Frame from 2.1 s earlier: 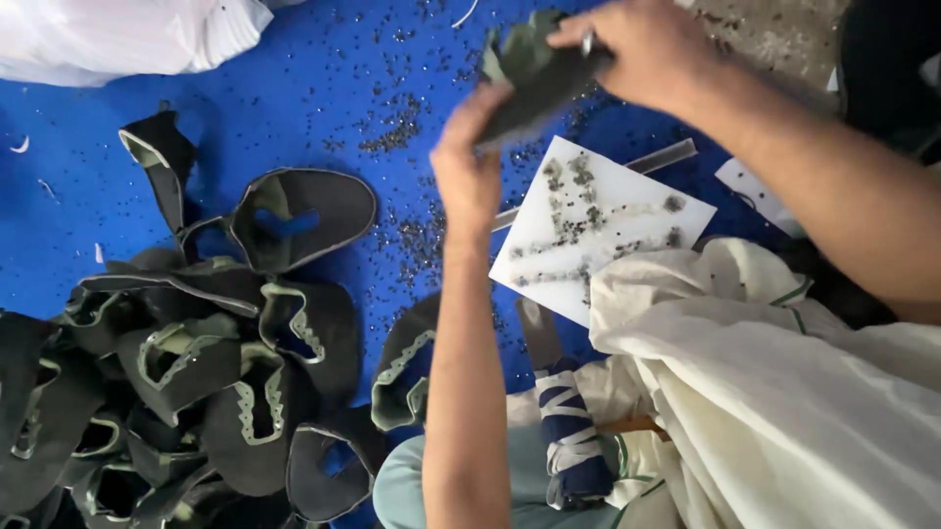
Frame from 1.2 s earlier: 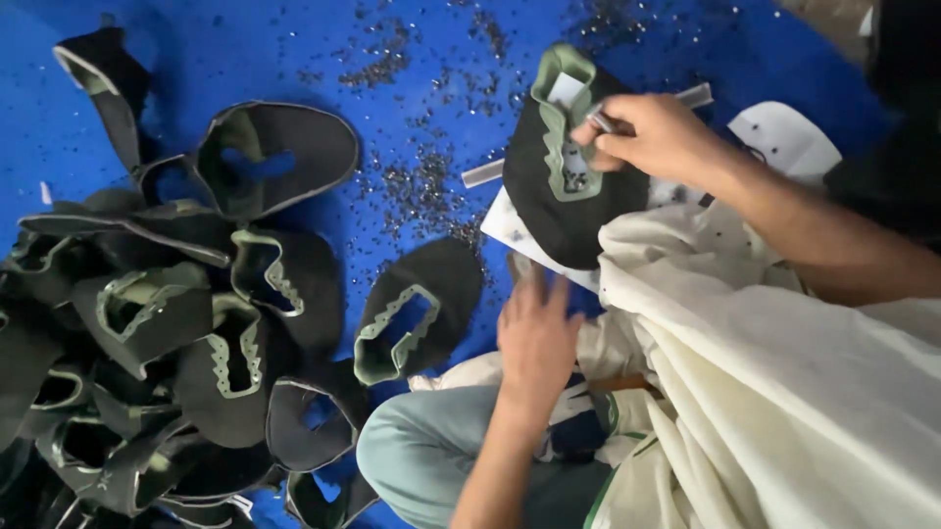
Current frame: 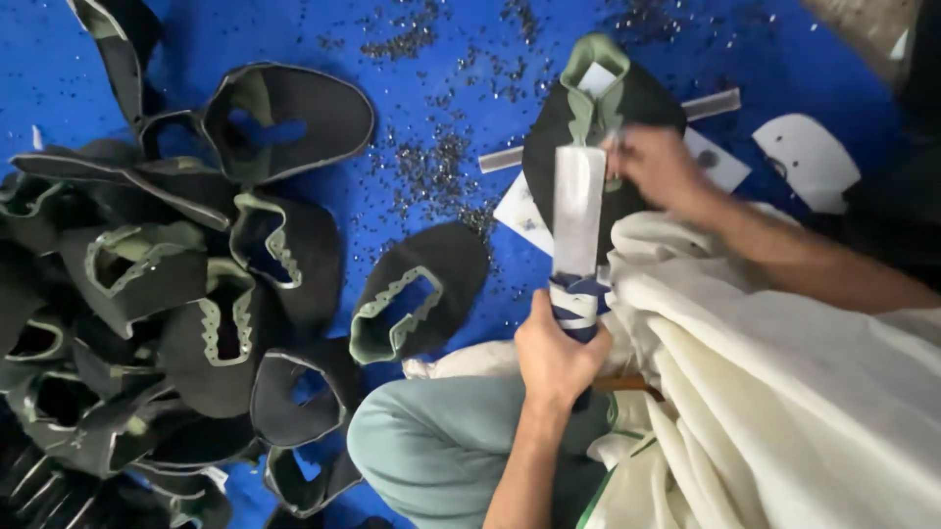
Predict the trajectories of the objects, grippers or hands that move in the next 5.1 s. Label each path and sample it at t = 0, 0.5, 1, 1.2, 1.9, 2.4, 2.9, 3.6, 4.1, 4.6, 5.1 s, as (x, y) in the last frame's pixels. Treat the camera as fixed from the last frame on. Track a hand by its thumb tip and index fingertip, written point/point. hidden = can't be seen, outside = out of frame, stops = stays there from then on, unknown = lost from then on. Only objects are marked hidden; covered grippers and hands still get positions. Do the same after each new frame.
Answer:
black shoe upper with green trim: (600, 140) (596, 159) (592, 156) (588, 159) (595, 161) (596, 171) (596, 169) (600, 158) (608, 146) (607, 154) (604, 165)
small metal hole punch: (600, 141) (601, 141) (600, 109) (593, 136) (602, 102) (609, 90) (626, 62) (570, 148) (567, 136) (564, 122) (561, 108)
flat metal bar with cloth-wrapped handle: (576, 272) (521, 394) (379, 308) (524, 302) (542, 318) (533, 396) (544, 259) (547, 264) (558, 238) (559, 226) (505, 393)
left hand: (597, 316)/(564, 300) (590, 332)/(527, 311) (562, 319)/(502, 320) (587, 287)/(545, 264) (587, 271)/(555, 257) (584, 316)/(509, 306) (576, 303)/(534, 303) (571, 303)/(538, 296) (567, 288)/(538, 285) (561, 279)/(536, 268) (561, 276)/(531, 276)
right hand: (609, 158)/(595, 152) (596, 151)/(587, 154) (593, 108)/(585, 116) (592, 136)/(579, 131) (602, 108)/(587, 105) (603, 77)/(593, 85) (609, 68)/(606, 75) (562, 149)/(557, 151) (565, 158)/(558, 156) (560, 148)/(552, 139) (564, 125)/(551, 120)

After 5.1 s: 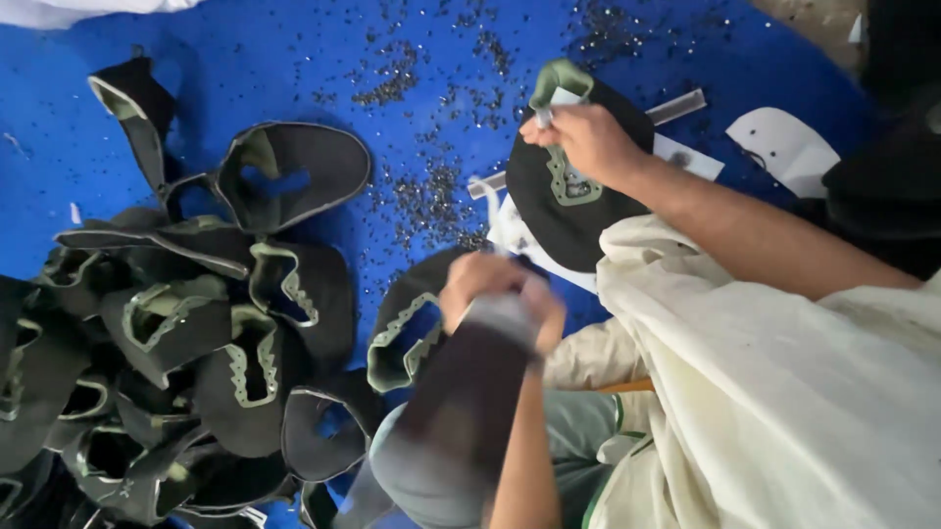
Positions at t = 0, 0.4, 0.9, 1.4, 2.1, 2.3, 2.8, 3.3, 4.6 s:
black shoe upper with green trim: (576, 170) (593, 167) (80, 337) stops
small metal hole punch: (544, 118) (566, 77) (608, 71) (700, 87) (720, 121) (715, 122) (722, 117) (718, 113) outside
flat metal bar with cloth-wrapped handle: (463, 389) (438, 262) (532, 274) (583, 366) stops
white square punching board: (595, 206) (595, 206) (595, 206) (595, 206) (616, 188) (604, 182) (609, 178) (616, 182) (624, 187)
left hand: (542, 280)/(512, 282) (547, 315)/(504, 315) (571, 328)/(531, 318) (522, 241)/(485, 228) (532, 220)/(506, 183) (529, 209)/(508, 174) (534, 205)/(517, 176) (539, 193)/(524, 166) (559, 202)/(523, 165)
right hand: (548, 133)/(536, 130) (558, 79)/(551, 93) (604, 78)/(599, 75) (678, 107)/(663, 99) (692, 134)/(698, 128) (679, 156)/(693, 138) (695, 155)/(708, 135) (698, 141)/(713, 124) outside

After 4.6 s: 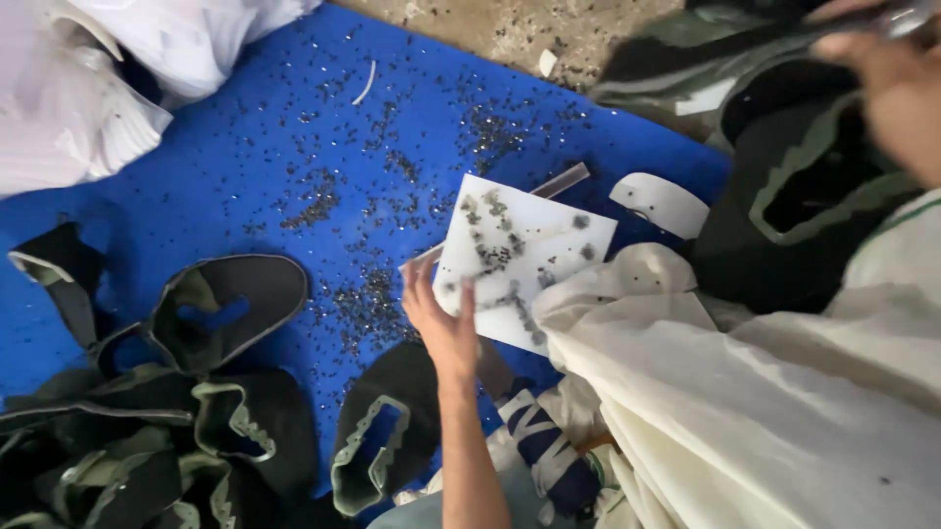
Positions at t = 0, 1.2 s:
small metal hole punch: (900, 22) (548, 205)
black shoe upper with green trim: (720, 59) (501, 214)
left hand: (470, 285)/(430, 260) (470, 291)/(478, 263)
right hand: (830, 64)/(822, 54) (571, 204)/(524, 190)

